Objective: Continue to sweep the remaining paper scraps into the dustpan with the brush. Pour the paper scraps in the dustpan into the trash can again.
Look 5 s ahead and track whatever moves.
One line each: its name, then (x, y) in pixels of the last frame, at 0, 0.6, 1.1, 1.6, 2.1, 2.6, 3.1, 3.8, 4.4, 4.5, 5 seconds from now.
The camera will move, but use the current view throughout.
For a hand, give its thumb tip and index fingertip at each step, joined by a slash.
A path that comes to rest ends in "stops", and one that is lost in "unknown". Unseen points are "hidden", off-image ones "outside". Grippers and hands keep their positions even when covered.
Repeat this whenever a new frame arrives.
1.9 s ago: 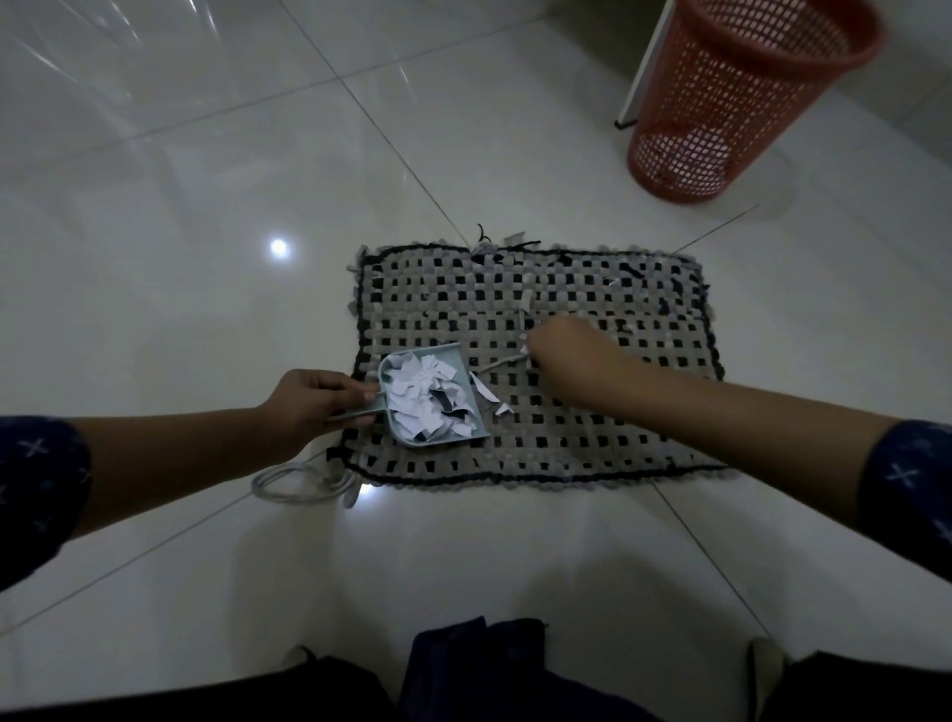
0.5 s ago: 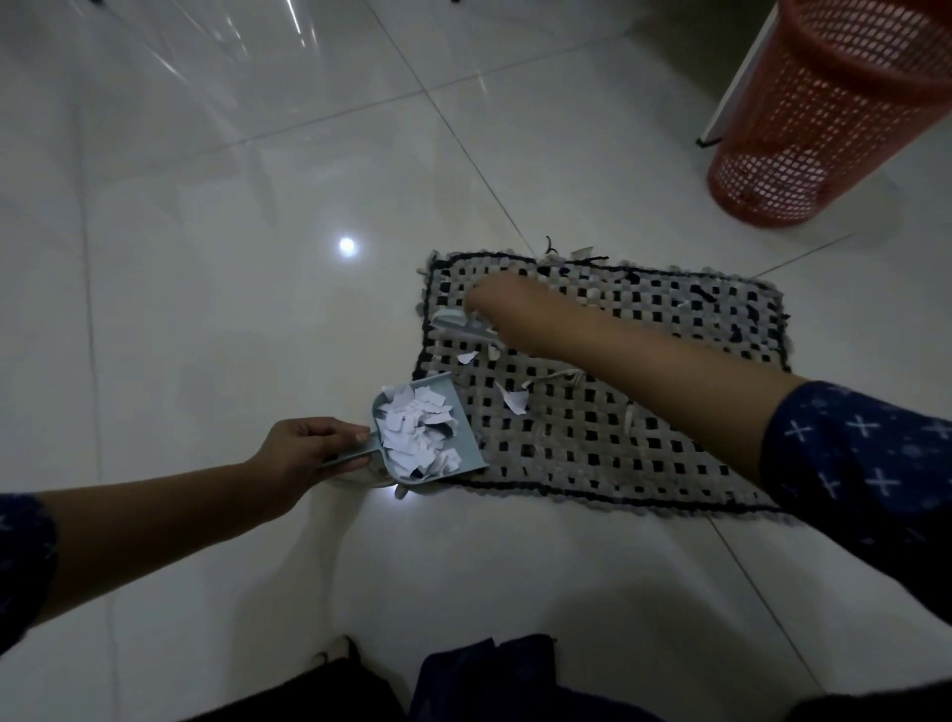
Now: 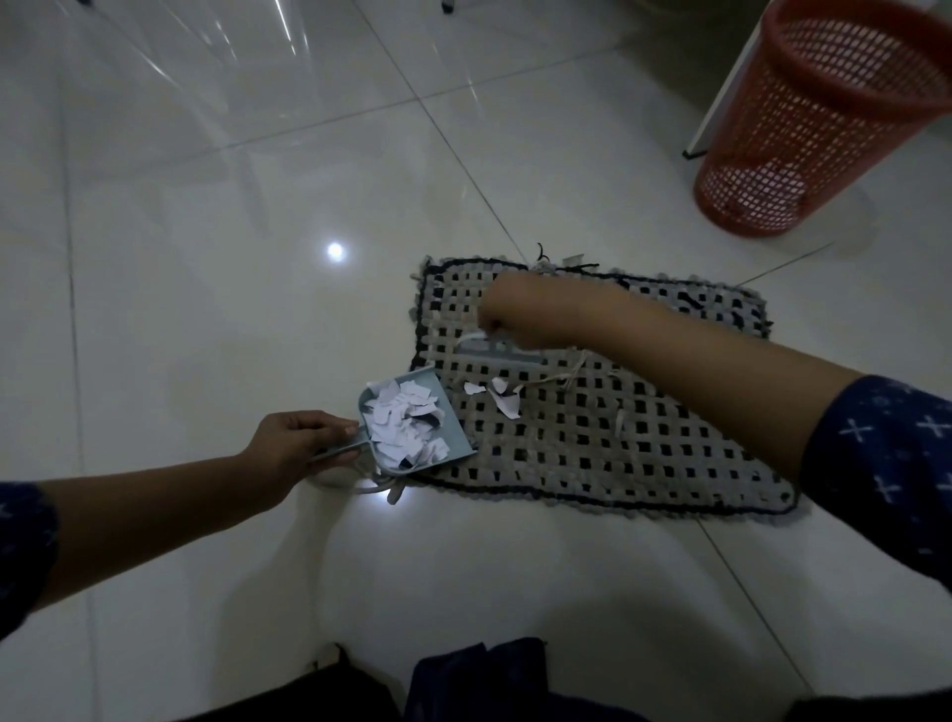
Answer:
small light blue dustpan: (412, 424) (414, 426) (410, 426) (408, 424) (431, 372) (553, 221) (757, 39) outside outside outside outside
small light blue hand brush: (498, 350) (445, 383) (460, 376) (473, 370) (497, 354) (641, 207) outside outside outside outside outside
white paper scraps: (406, 424) (408, 424) (405, 424) (404, 425) (424, 373) (534, 236) (706, 68) (816, 76) hidden hidden hidden
left hand: (350, 437)/(357, 436) (351, 441)/(357, 438) (352, 441)/(356, 439) (346, 437)/(352, 436) (360, 380)/(370, 377) (482, 222)/(490, 218) (681, 45)/(687, 40) outside outside outside outside
right hand: (518, 323)/(528, 339) (467, 334)/(469, 345) (460, 380)/(456, 389) (487, 329)/(479, 328) (524, 325)/(519, 325) (706, 173)/(678, 181) outside outside outside outside outside

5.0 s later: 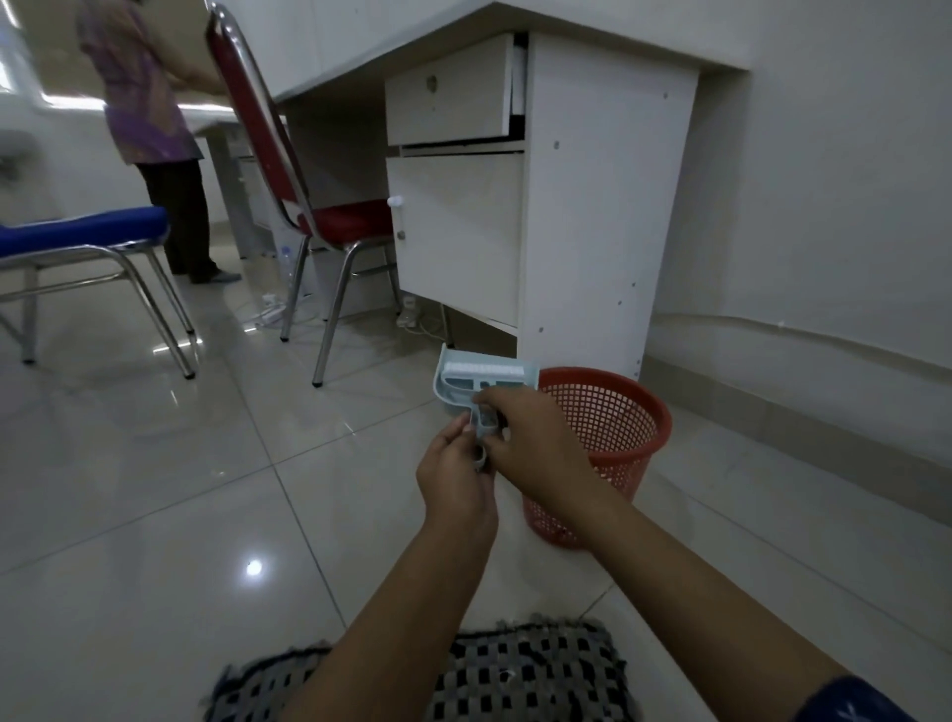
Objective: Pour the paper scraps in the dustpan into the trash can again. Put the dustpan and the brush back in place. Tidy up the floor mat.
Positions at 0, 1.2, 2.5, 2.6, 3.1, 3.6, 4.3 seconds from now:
small light blue dustpan: (482, 380) (450, 434) (492, 542) stops
small light blue hand brush: (483, 384) (454, 441) (497, 547) stops
gray and black woven floor mat: (454, 700) (454, 700) (454, 700) (454, 700) outside outside outside
left hand: (474, 431)/(475, 412) (462, 501)/(451, 496) (494, 591)/(475, 546) (489, 593)/(460, 555) (388, 719)/(325, 701) (313, 692)/(247, 661) (314, 632)/(265, 609)
right hand: (481, 427)/(472, 391) (465, 501)/(477, 497) (531, 576)/(530, 559) (532, 568)/(531, 549) outside/(514, 662) outside/(449, 674) outside/(385, 688)

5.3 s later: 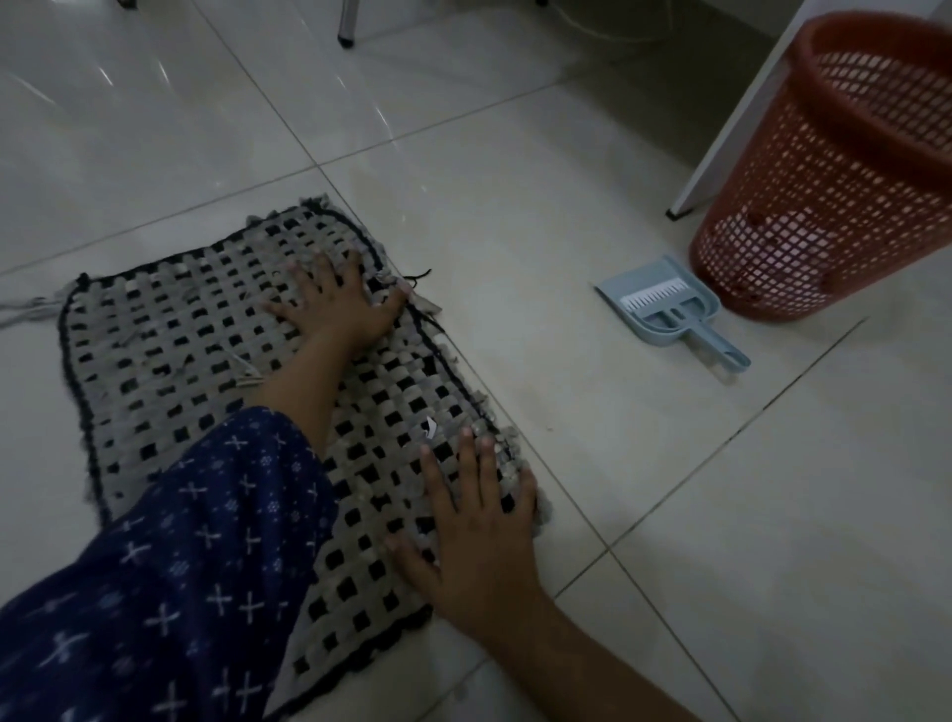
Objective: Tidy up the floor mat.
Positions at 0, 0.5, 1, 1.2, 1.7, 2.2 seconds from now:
gray and black woven floor mat: (297, 424) (300, 433) (298, 433) (298, 438) (308, 435) (307, 443)
left hand: (410, 288)/(354, 254) (381, 281)/(350, 254) (367, 277)/(343, 245) (366, 280)/(330, 241) (366, 272)/(338, 236) (332, 301)/(307, 264)
right hand: (396, 521)/(435, 454) (436, 536)/(475, 483) (423, 530)/(450, 457) (377, 532)/(386, 442) (394, 542)/(403, 449) (392, 544)/(405, 449)

